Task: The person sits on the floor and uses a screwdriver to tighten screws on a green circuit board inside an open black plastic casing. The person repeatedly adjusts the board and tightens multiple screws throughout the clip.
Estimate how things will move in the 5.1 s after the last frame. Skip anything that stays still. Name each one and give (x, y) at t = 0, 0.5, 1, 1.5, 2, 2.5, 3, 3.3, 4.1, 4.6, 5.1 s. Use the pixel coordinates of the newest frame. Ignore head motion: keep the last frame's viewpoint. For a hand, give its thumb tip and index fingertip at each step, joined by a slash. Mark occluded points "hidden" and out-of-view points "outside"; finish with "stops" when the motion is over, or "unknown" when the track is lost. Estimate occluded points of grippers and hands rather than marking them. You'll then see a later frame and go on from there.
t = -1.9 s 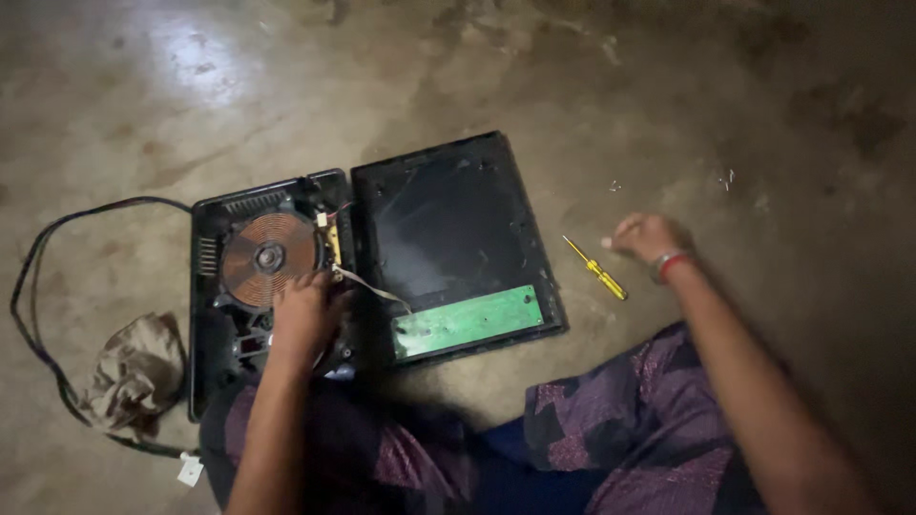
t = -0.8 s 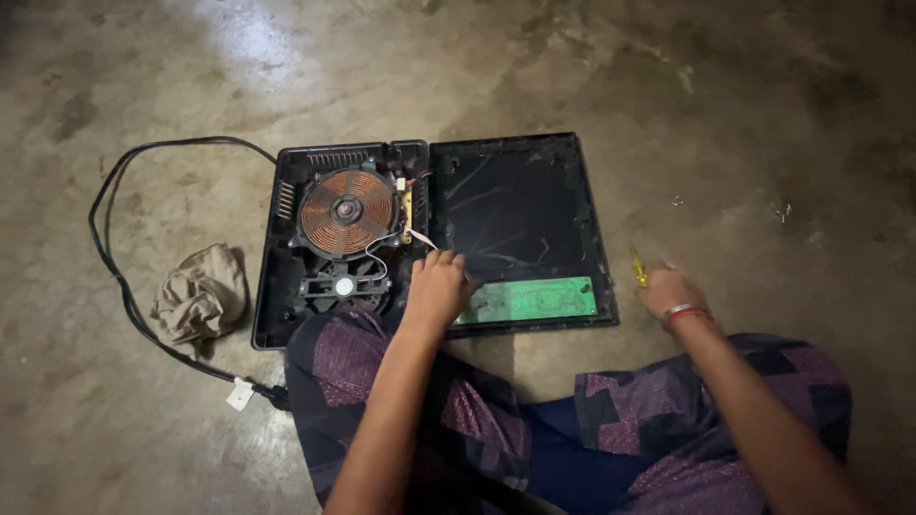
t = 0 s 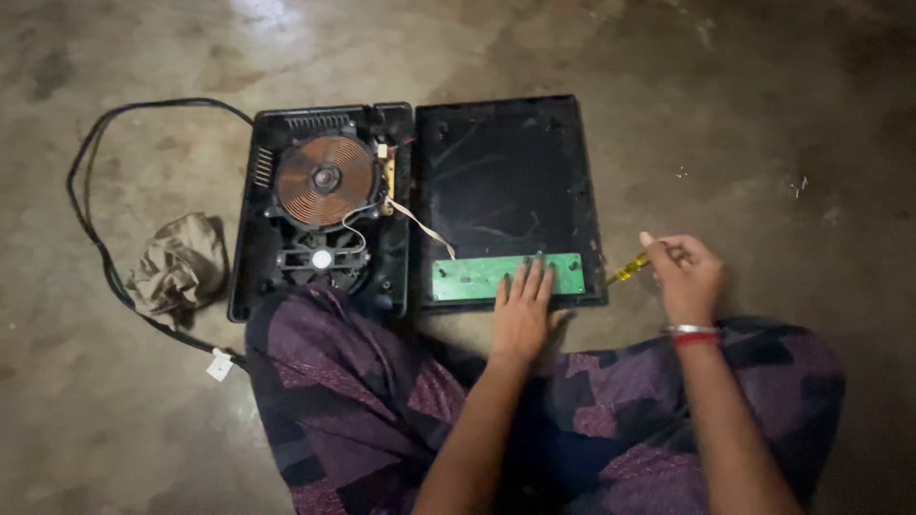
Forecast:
yellow screwdriver: (631, 267) (614, 266) (608, 258) (607, 249) (625, 260) (619, 271) (616, 272) (615, 274) (614, 272) (613, 281) hidden
right hand: (647, 239)/(654, 245) (626, 240)/(633, 247) (618, 236)/(626, 244) (594, 250)/(606, 247) (623, 249)/(630, 254) (614, 266)/(619, 266) (611, 267)/(618, 269) (607, 267)/(615, 270) (606, 265)/(613, 270) (608, 276)/(624, 283) (618, 269)/(625, 266)

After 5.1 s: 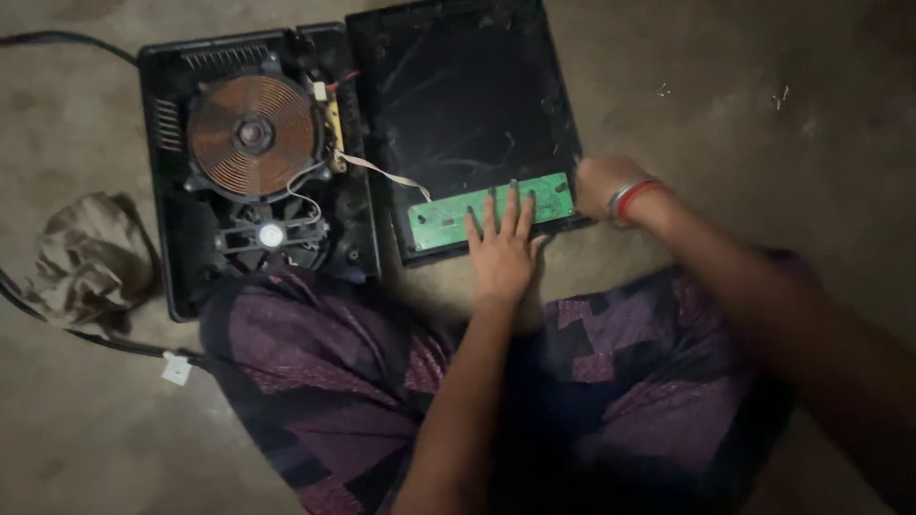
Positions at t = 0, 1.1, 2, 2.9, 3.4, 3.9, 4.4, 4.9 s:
yellow screwdriver: hidden (617, 220) (606, 208) stops
left hand: (543, 239)/(529, 197) (485, 238)/(491, 187) (487, 235)/(495, 184) (489, 235)/(496, 183) (488, 234)/(497, 184) (489, 232)/(497, 184) (499, 222)/(524, 198) (501, 225)/(528, 200)
right hand: (587, 197)/(593, 192) (617, 232)/(631, 224) (598, 220)/(603, 211) (609, 218)/(604, 206) (613, 219)/(607, 210) (609, 209)/(625, 211) (611, 211)/(619, 207) (599, 211)/(601, 206)

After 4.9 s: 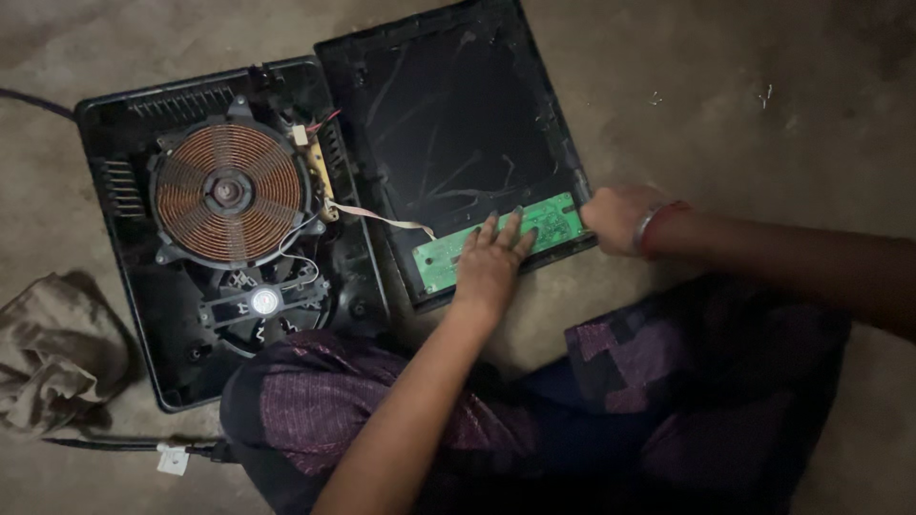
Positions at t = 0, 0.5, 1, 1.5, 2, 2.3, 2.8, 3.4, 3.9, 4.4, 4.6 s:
yellow screwdriver: (598, 227) (601, 229) (609, 226) (617, 223) (626, 219) (611, 199) (613, 221) (618, 223) (600, 211) (617, 235) (613, 235)
left hand: (510, 258)/(533, 229) (511, 263)/(533, 228) (511, 264)/(532, 223) (516, 272)/(533, 223) (531, 277)/(540, 211) (534, 281)/(535, 211) (519, 289)/(521, 222) (518, 285)/(523, 220) (516, 273)/(522, 214) (500, 259)/(521, 212) (500, 258)/(521, 215)
right hand: (608, 235)/(607, 227) (615, 236)/(620, 233) (615, 239)/(616, 237) (637, 226)/(637, 221) (632, 228)/(635, 211) (612, 211)/(612, 195) (616, 224)/(619, 218) (625, 232)/(627, 224) (604, 227)/(611, 217) (618, 238)/(620, 240) (615, 237)/(615, 233)

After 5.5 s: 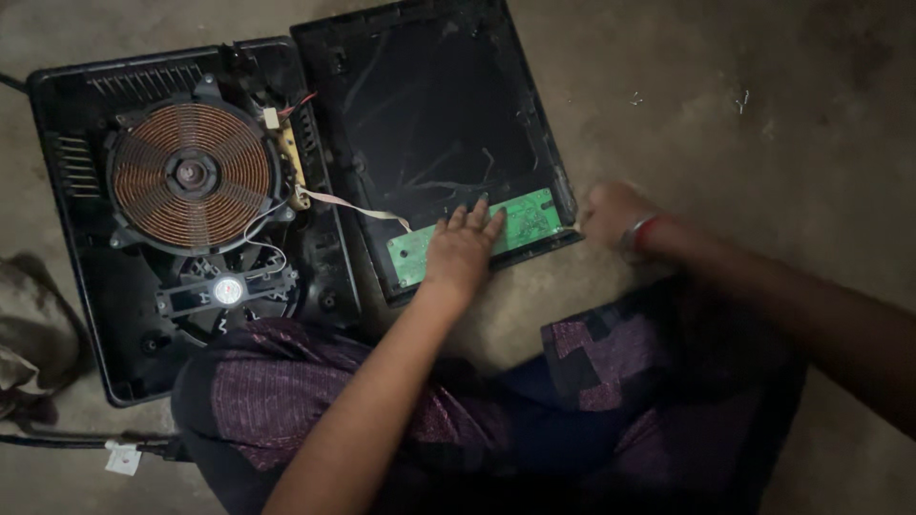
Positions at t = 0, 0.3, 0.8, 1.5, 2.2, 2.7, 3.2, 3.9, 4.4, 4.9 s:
left hand: (481, 244)/(500, 209) (483, 242)/(502, 210) (489, 245)/(507, 212) (486, 249)/(506, 211) (486, 239)/(506, 205) (484, 234)/(503, 196) (481, 227)/(498, 192) stops
right hand: (587, 226)/(587, 224) (585, 225)/(580, 222) (577, 248)/(584, 251) (589, 247)/(585, 242) (587, 233)/(600, 230) (589, 233)/(588, 236) (582, 234)/(583, 235) (589, 215)/(592, 217) (589, 213)/(592, 209) (593, 235)/(592, 230)

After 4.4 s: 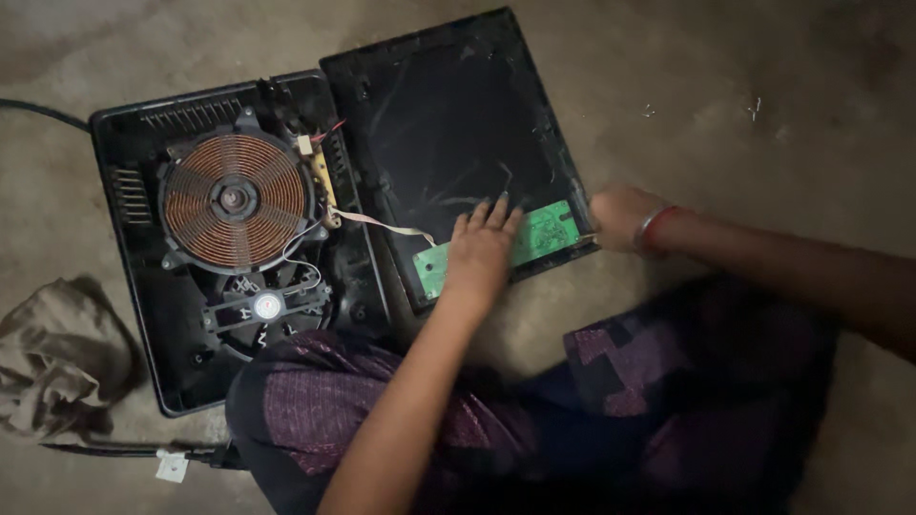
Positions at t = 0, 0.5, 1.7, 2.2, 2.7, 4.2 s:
right hand: (604, 228)/(607, 224) (609, 249)/(608, 244) (601, 225)/(609, 215) (593, 221)/(599, 211) stops

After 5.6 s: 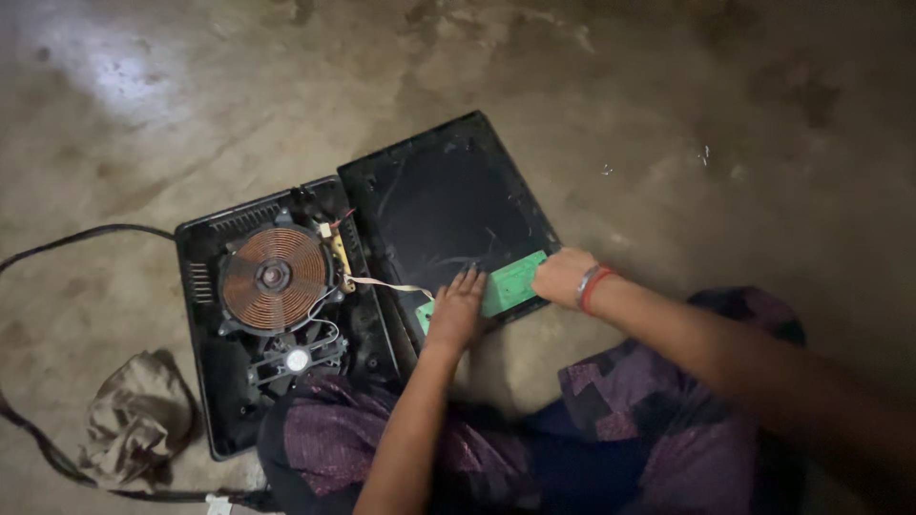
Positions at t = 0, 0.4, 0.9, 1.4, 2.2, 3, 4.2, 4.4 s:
yellow screwdriver: hidden hidden (571, 281) (579, 279) (593, 275) (588, 266) (587, 271) (584, 276)
left hand: (490, 319)/(482, 270) (478, 324)/(465, 276) (491, 318)/(488, 277) (491, 316)/(487, 273) (509, 330)/(489, 276) (510, 321)/(487, 288) stops
right hand: (555, 286)/(558, 286) (571, 274)/(567, 269) (572, 270)/(572, 274) (559, 276)/(557, 269) (593, 286)/(593, 271) (588, 269)/(595, 250) (577, 268)/(587, 262) (575, 272)/(585, 266)

